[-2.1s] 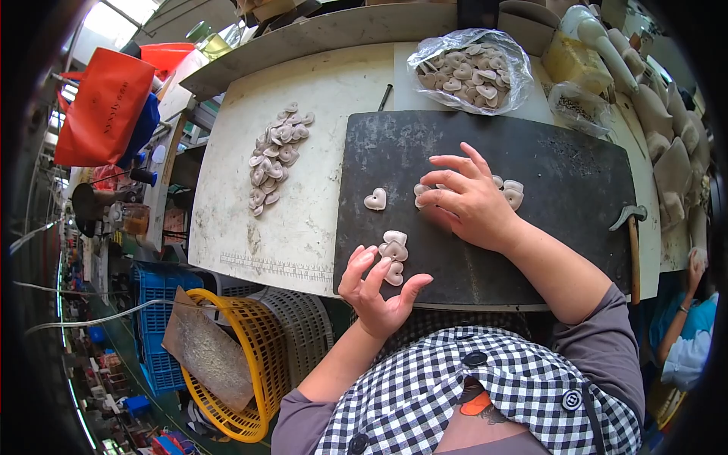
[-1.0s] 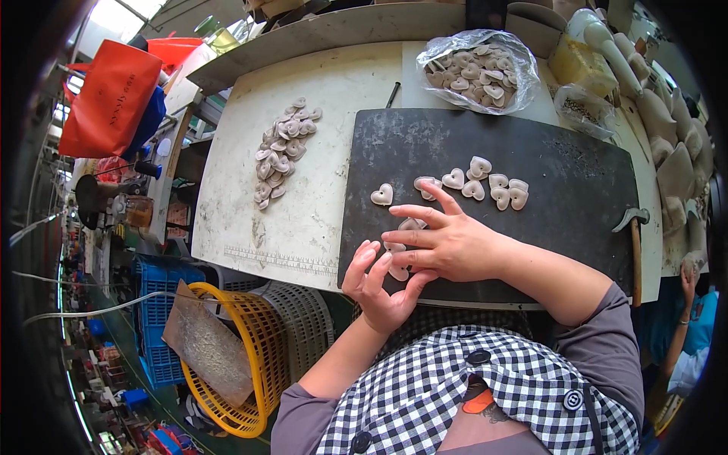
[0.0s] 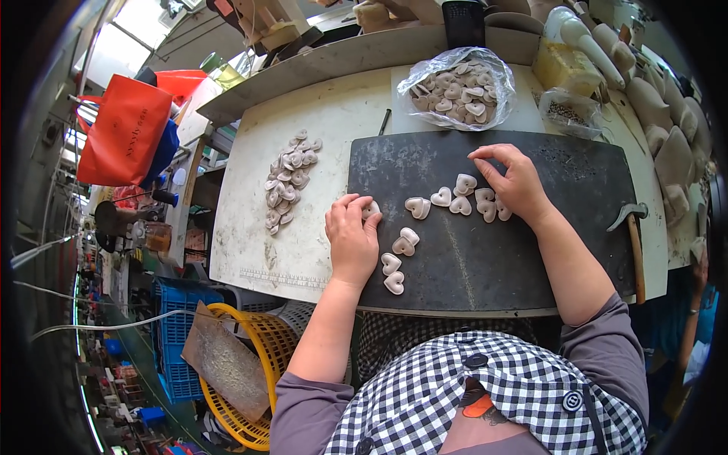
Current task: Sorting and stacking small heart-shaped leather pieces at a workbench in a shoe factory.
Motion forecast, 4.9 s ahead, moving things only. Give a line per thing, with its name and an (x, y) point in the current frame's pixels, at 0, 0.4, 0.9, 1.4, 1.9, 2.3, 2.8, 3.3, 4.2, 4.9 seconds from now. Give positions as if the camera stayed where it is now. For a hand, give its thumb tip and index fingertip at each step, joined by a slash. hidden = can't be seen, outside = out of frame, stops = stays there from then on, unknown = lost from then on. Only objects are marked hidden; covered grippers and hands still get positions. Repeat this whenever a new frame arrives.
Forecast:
left hand: (377, 216)/(370, 200) (362, 212)/(349, 194) (355, 211)/(343, 194) (354, 211)/(343, 194) (354, 210)/(343, 196) (374, 214)/(347, 198) (373, 215)/(357, 202) (372, 212)/(358, 197) (423, 257)/(401, 236) (431, 220)/(412, 193)
right hand: (480, 165)/(477, 158) (470, 169)/(467, 162) (462, 181)/(459, 170) (458, 187)/(445, 164) (467, 170)/(459, 147) (470, 163)/(463, 150) (468, 168)/(461, 157) (466, 174)/(460, 164) (466, 172)/(461, 162) (477, 158)/(470, 152)

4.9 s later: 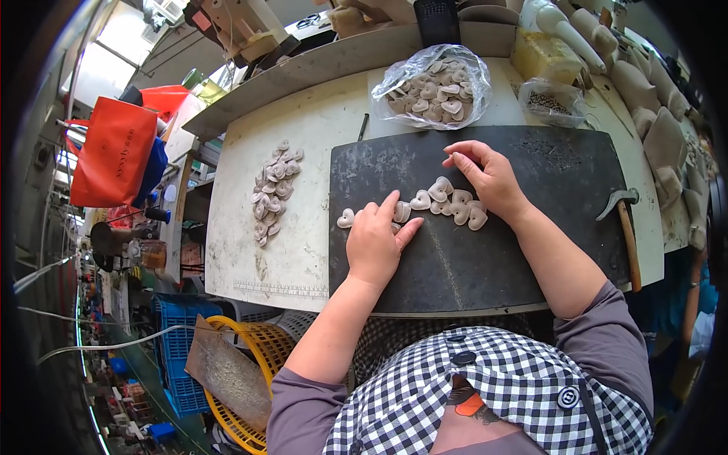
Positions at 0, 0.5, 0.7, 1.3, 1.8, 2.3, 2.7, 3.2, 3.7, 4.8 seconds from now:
heart-shaped leather piece: (458, 210) (458, 210) (458, 210) (458, 210) (449, 195) hidden hidden hidden hidden hidden
heart-shaped leather piece: (477, 216) (477, 216) (477, 216) (477, 216) (477, 216) (477, 216) (438, 232) hidden hidden hidden
left hand: (414, 223)/(394, 197) (395, 213)/(384, 212) (395, 224)/(397, 225) (409, 218)/(411, 213) (438, 230)/(430, 219) (435, 225)/(425, 219) (426, 246)/(422, 242) (419, 225)/(402, 202) (448, 131)/(455, 129) (252, 203)/(256, 189)
right hand: (456, 157)/(449, 151) (437, 191)/(439, 173) (439, 193)/(437, 175) (455, 196)/(449, 177) (454, 211)/(453, 195) (452, 217)/(445, 205) (454, 243)/(451, 225) (430, 216)/(426, 204) (453, 127)/(449, 118) (372, 213)/(364, 204)

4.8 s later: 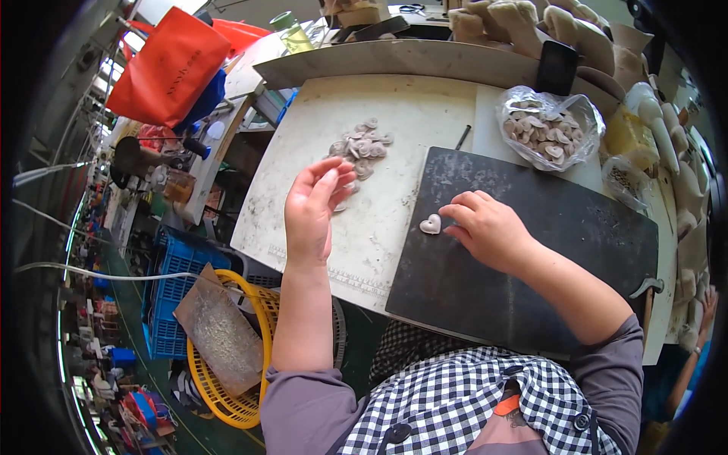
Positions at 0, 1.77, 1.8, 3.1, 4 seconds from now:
left hand: (337, 174)/(343, 161) (360, 241)/(349, 244) (354, 239)/(345, 243) (354, 230)/(342, 217) (340, 233)/(351, 233)
right hand: (455, 227)/(450, 216) (360, 227)/(365, 222) (358, 222)/(362, 215) (382, 193)/(383, 193) (373, 202)/(370, 195)

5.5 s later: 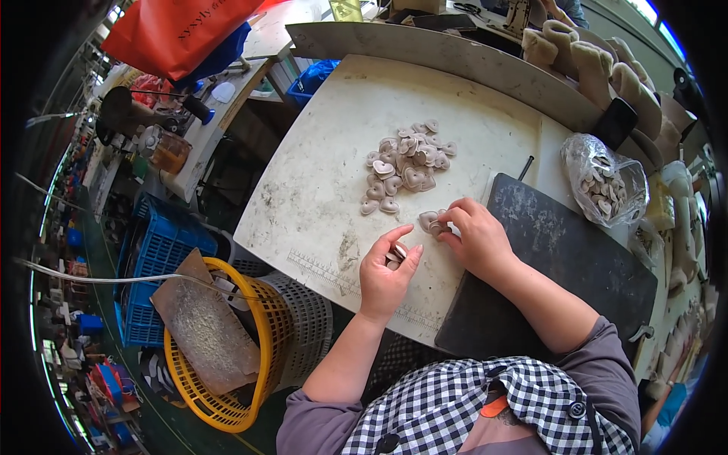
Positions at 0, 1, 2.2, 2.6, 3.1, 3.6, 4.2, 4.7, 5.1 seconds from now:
bunch of leather hearts: (396, 255) (398, 253) (388, 253) (384, 253) (389, 259) (385, 256) (401, 256) (410, 249) (416, 247)
left hand: (419, 249)/(412, 231) (414, 251)/(406, 219) (408, 247)/(402, 243) (400, 248)/(395, 240) (388, 246)/(388, 236) (405, 254)/(398, 245) (415, 249)/(408, 247) (424, 242)/(419, 233) (431, 241)/(423, 218)
right hand: (446, 236)/(445, 220) (439, 218)/(440, 211) (443, 207)/(434, 190) (430, 220)/(423, 205) (433, 231)/(432, 223) (434, 229)/(429, 215) (440, 214)/(435, 207) (422, 221)/(427, 206) (421, 230)/(422, 217)

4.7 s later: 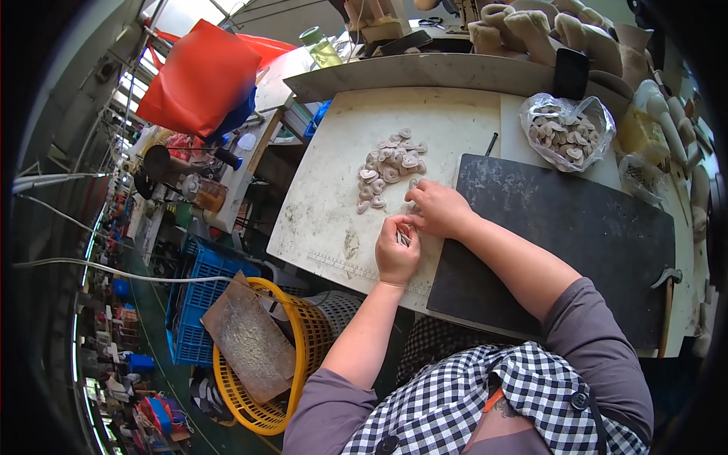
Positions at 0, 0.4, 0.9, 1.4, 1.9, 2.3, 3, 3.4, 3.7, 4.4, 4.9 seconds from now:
bunch of leather hearts: (403, 235) (409, 233) (419, 231) (416, 235) (403, 230) (399, 229) (390, 232) (390, 230) (394, 230) (453, 224) (503, 219)
left hand: (415, 228)/(407, 220) (421, 226)/(408, 208) (428, 226)/(416, 219) (422, 228)/(415, 226) (416, 227)/(404, 212) (411, 224)/(401, 215) (402, 223)/(391, 216) (401, 221)/(389, 213) (403, 224)/(393, 215) (428, 209)/(435, 194) (507, 241)/(514, 215)
right hand: (411, 211)/(414, 199) (411, 219)/(412, 209) (427, 191)/(417, 175) (427, 190)/(420, 177) (422, 191)/(418, 181) (424, 178)/(424, 158) (452, 315)/(433, 270) (460, 284)/(454, 234) (466, 364)/(445, 331) (493, 335)/(480, 329) (498, 327)/(487, 324)

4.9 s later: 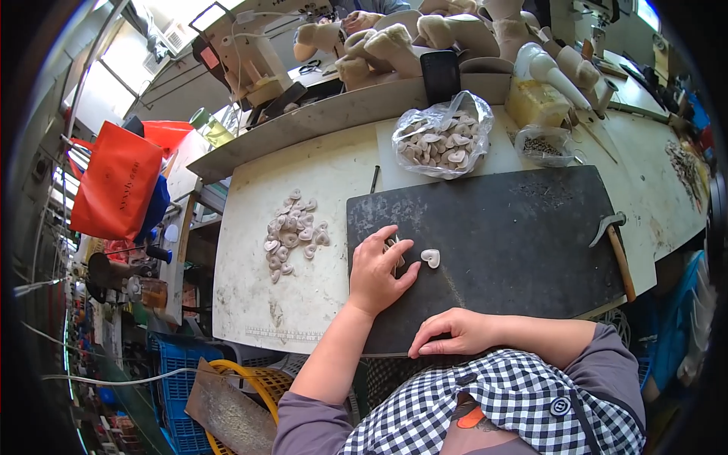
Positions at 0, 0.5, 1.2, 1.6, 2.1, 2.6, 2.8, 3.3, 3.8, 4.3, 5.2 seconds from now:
clear plastic bag: (441, 138) (441, 136) (470, 200) (467, 198) (463, 197) (457, 181) (459, 199) (466, 202) (472, 177) (439, 144) (451, 125)
bunch of leather hearts: (394, 253) hidden hidden hidden hidden (373, 259) stops
left hand: (414, 266)/(410, 241) (427, 277)/(425, 265) (416, 262)/(421, 246) (412, 243)/(404, 230) (426, 160)/(423, 151) (457, 223)/(448, 202) (455, 262)/(450, 234) (446, 235)/(433, 227) (433, 139)/(423, 144) (387, 114)/(384, 122) (424, 110)/(423, 119)
right hand: (425, 350)/(414, 351) (476, 113)/(488, 108) (526, 180)/(524, 174) (525, 176)/(528, 166) (515, 177)/(510, 174) (498, 187)/(493, 182) (501, 242)/(497, 236) (516, 195)/(521, 180) (506, 124)/(505, 122) (484, 146)/(484, 145) (492, 114)/(486, 123)

